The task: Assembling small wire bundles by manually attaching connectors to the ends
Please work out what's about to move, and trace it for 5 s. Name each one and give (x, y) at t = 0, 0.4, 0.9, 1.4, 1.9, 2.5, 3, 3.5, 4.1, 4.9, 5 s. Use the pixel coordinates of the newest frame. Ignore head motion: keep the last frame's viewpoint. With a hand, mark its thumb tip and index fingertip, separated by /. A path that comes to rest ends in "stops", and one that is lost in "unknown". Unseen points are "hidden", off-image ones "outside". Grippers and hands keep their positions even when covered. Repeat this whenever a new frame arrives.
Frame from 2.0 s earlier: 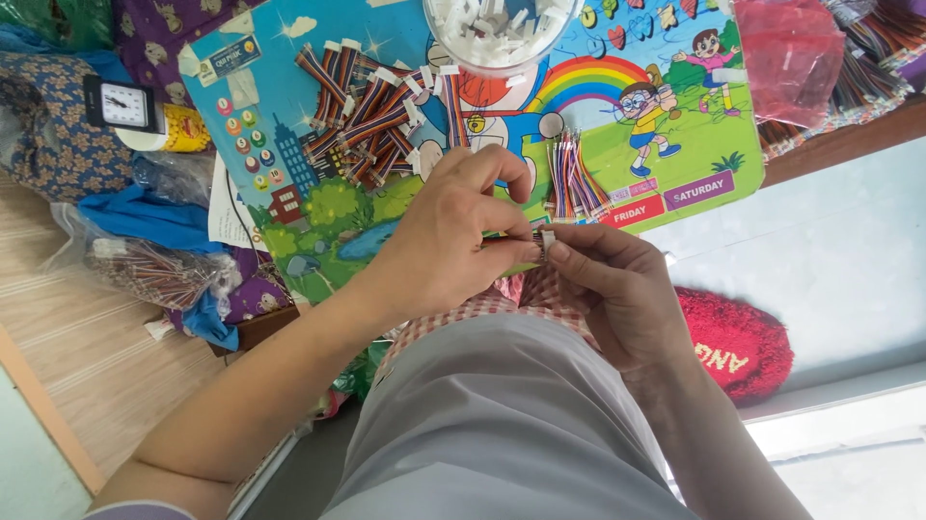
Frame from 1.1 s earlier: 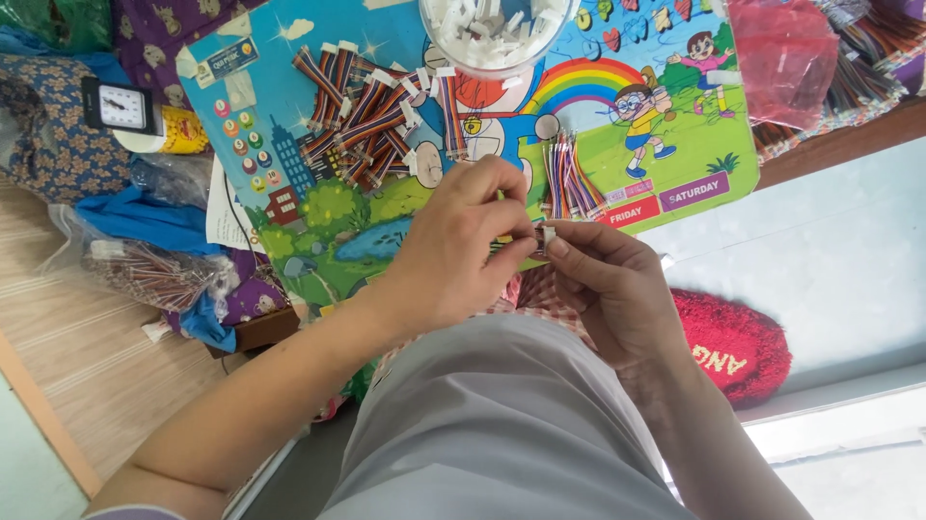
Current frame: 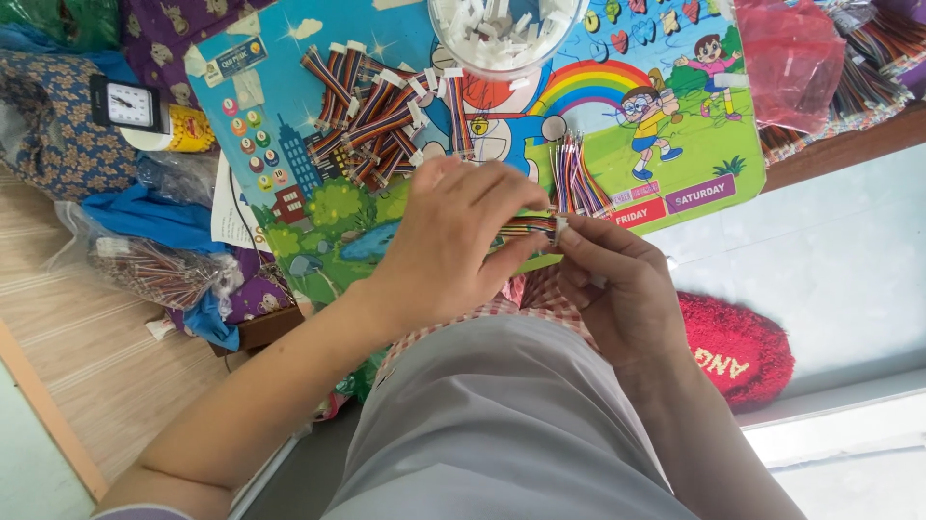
multicolored wire bundle: (524, 228) (533, 242) (478, 155) (438, 94) stops
multicolored wire bundle: hidden hidden hidden (562, 183) (549, 182) (549, 190) (536, 267) (541, 232) (530, 266) (523, 277) (518, 281)
small white connector: (560, 230) (550, 237) (513, 167) (474, 93) stops
left hand: (539, 230)/(544, 207) (520, 227)/(518, 241) (492, 183)/(496, 192) (509, 190)/(505, 192) (546, 204)/(547, 212) (571, 222)/(580, 214) (571, 248)/(589, 249) (554, 238)/(557, 241) (542, 277)/(548, 283) (526, 287)/(533, 292) (522, 287)/(526, 290)
right hand: (562, 238)/(561, 220) (552, 249)/(549, 236) (560, 244)/(557, 239) (567, 223)/(574, 223) (573, 223)/(557, 261) (555, 255)/(543, 255) (552, 225)/(546, 211) (585, 215)/(564, 185) (572, 246)/(540, 228) (563, 278)/(548, 261) (559, 279)/(545, 266)

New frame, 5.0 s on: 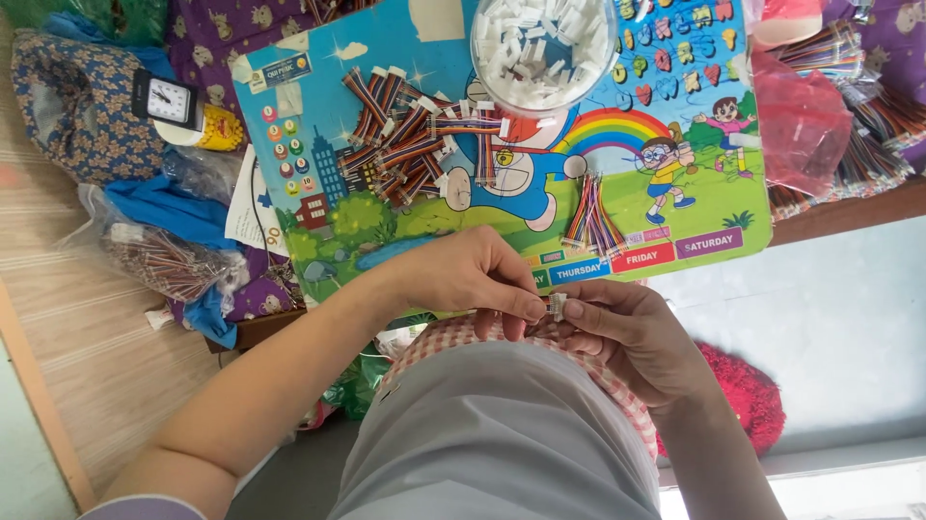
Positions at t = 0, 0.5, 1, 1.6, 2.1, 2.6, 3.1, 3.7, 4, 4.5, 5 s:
multicolored wire bundle: (538, 308) (538, 303) (539, 301) (540, 300) (544, 288) (537, 276) (539, 274) (447, 120) stops
multicolored wire bundle: hidden hidden hidden hidden hidden hidden hidden hidden (574, 213) (551, 203) (523, 215)
small white connector: (558, 305) (560, 302) (557, 302) (560, 301) (553, 289) (551, 280) (552, 279) (469, 94) stops
left hand: (541, 314)/(544, 318) (540, 312)/(542, 319) (536, 310)/(539, 319) (541, 309)/(546, 317) (537, 297)/(544, 313) (534, 279)/(536, 306) (534, 279)/(537, 302) (516, 201)/(521, 181) (577, 236)/(554, 214) (530, 226)/(522, 206) (512, 215)/(507, 201)
right hand: (572, 310)/(559, 297) (576, 311)/(561, 293) (574, 312)/(561, 293) (570, 311)/(560, 291) (545, 304)/(547, 287) (544, 293)/(549, 279) (544, 289)/(547, 277) (558, 241)/(586, 243) (602, 245)/(632, 239) (608, 242)/(630, 243) (611, 236)/(634, 232)

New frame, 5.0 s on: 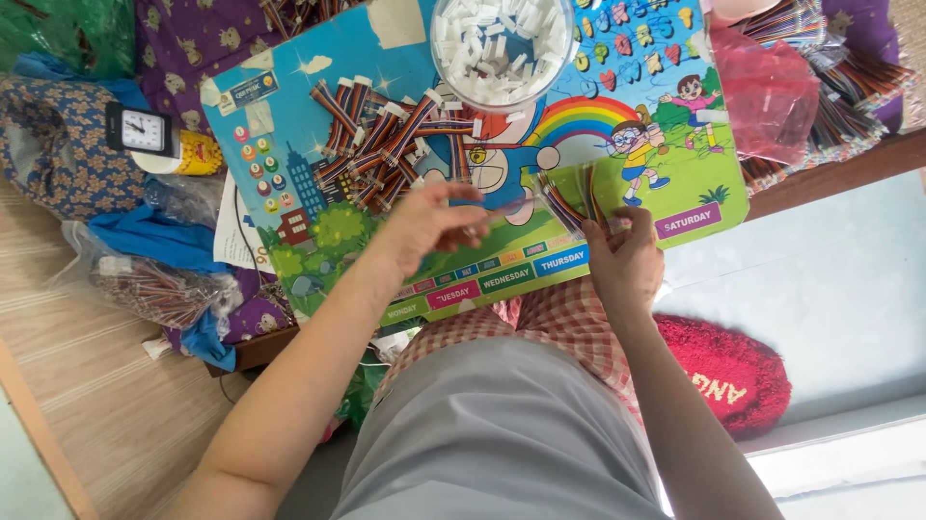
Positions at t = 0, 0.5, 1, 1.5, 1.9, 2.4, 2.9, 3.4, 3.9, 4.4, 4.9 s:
multicolored wire bundle: (499, 212) (501, 221) (518, 216) (518, 228) (517, 289) (520, 315) (524, 282) (527, 265) (532, 299) (515, 287) (482, 298)
small white connector: hidden hidden hidden hidden hidden hidden hidden (542, 266) (537, 293) (528, 283) (528, 286)
left hand: (488, 213)/(483, 200) (513, 237)/(511, 233) (540, 249)/(553, 238) (538, 239)/(549, 233) (546, 260)/(558, 266) (568, 292)/(567, 311) (554, 261)/(561, 268) (533, 282)/(539, 295) (531, 318)/(539, 317) (511, 304)/(519, 311) (509, 299)/(522, 303)
right hand: (591, 224)/(613, 218) (503, 259)/(496, 249) (511, 272)/(509, 268) (517, 295)/(515, 293) (561, 253)/(535, 245) (527, 263)/(527, 255) (588, 227)/(569, 275) (571, 268)/(559, 259) (540, 271)/(529, 255) (547, 296)/(535, 273) (550, 298)/(533, 272)

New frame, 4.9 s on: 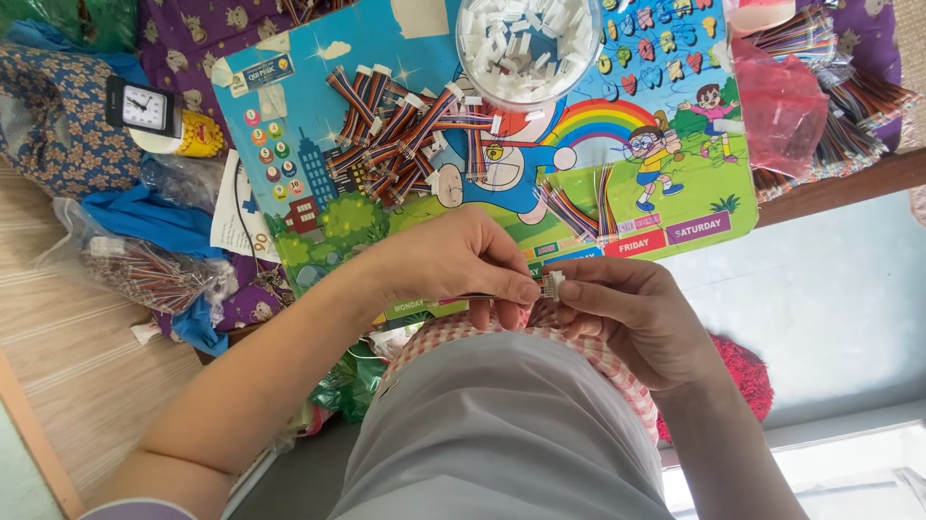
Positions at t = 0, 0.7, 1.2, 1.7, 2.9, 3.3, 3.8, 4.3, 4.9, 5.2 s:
multicolored wire bundle: (503, 293) (507, 294) (541, 277) (530, 277) (421, 104) stops
multicolored wire bundle: (605, 202) (605, 202) (605, 202) (605, 202) (605, 202) (606, 205) (605, 203) (581, 192) (558, 231) (565, 277)
small white connector: (556, 283) (557, 286) (555, 275) (552, 279) (440, 77) stops
left hand: (535, 295)/(545, 300) (534, 299)/(545, 303) (543, 282)/(550, 305) (523, 271)/(521, 299) (540, 218)/(548, 215) (578, 233)/(582, 224) (603, 226)/(620, 217) (587, 239)/(596, 228) (564, 200)/(589, 196) (592, 265)/(608, 260)
right hand: (569, 296)/(552, 270) (568, 298)/(558, 274) (547, 289)/(550, 270) (542, 287)/(547, 272) (558, 117)/(567, 128) (596, 231)/(622, 226) (605, 224)/(600, 244) (571, 246)/(568, 261) (548, 290)/(546, 288) (593, 229)/(572, 247)

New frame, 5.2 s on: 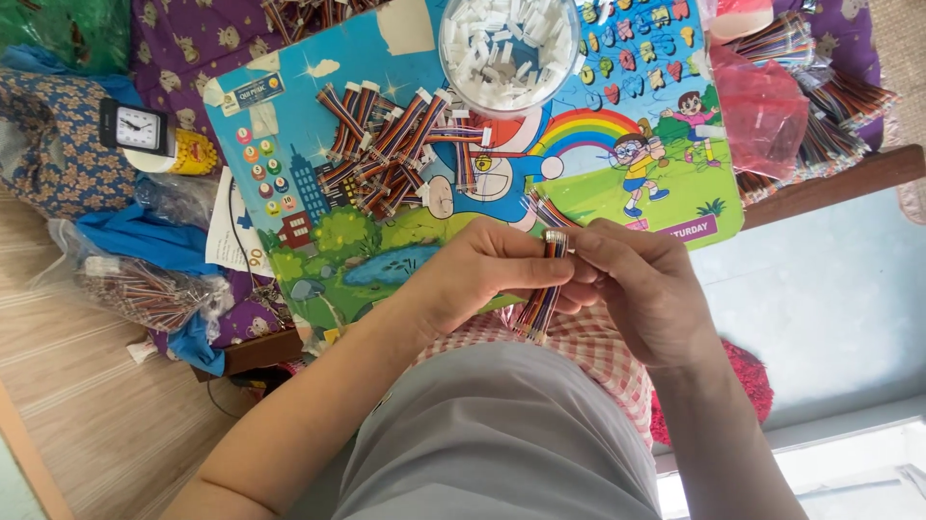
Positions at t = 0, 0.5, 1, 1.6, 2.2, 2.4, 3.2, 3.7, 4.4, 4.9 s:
multicolored wire bundle: (546, 289) (563, 257) (547, 270) (552, 290) (514, 309) (512, 307) (508, 301) (544, 301) (544, 275) (541, 277)
small white connector: hidden hidden (575, 258) (572, 284) (569, 299) (567, 297) (565, 288) (568, 295) (561, 274) (555, 278)
left hand: (576, 276)/(592, 270) (569, 276)/(580, 270) (552, 279)/(566, 290) (555, 302)/(568, 305) (546, 311)/(542, 325) (547, 313)/(537, 329) (544, 304)/(529, 323) (544, 308)/(530, 324) (555, 289)/(544, 313) (545, 290)/(526, 321)
right hand: (576, 240)/(556, 258) (574, 230)/(567, 245) (584, 273)/(568, 227) (586, 294)/(565, 279) (580, 312)/(565, 288) (578, 312)/(564, 283) (578, 304)/(564, 278) (574, 313)/(567, 290) (562, 286)/(563, 273) (556, 291)/(549, 274)

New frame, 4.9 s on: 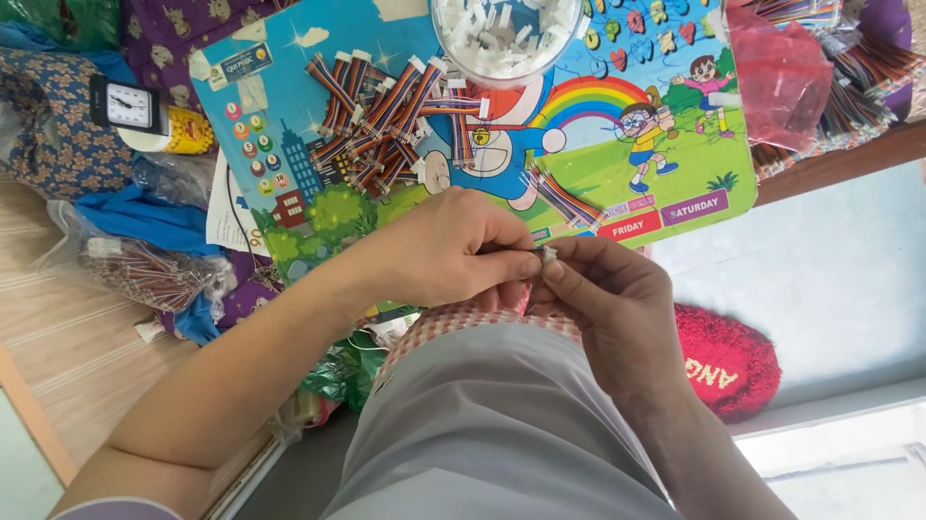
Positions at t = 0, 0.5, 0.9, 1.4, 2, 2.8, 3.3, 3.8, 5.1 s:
multicolored wire bundle: (530, 254) (514, 260) (513, 251) (525, 233) hidden hidden hidden hidden hidden
multicolored wire bundle: (564, 196) (564, 196) (564, 196) (564, 196) (564, 196) (564, 196) (564, 196) (564, 196) (536, 152)
left hand: (537, 267)/(516, 300) (524, 268)/(489, 297) (520, 259)/(484, 292) (517, 239)/(509, 233) (483, 183)/(476, 187) (466, 144)/(468, 135) (467, 144)/(475, 137) (518, 123)/(525, 94) (530, 179)/(553, 174)
right hand: (550, 269)/(544, 251) (538, 275)/(538, 256) (530, 267)/(528, 250) (553, 253)/(551, 235) (577, 201)/(577, 195) outside outside (599, 4)/(612, 30) (570, 184)/(547, 203)

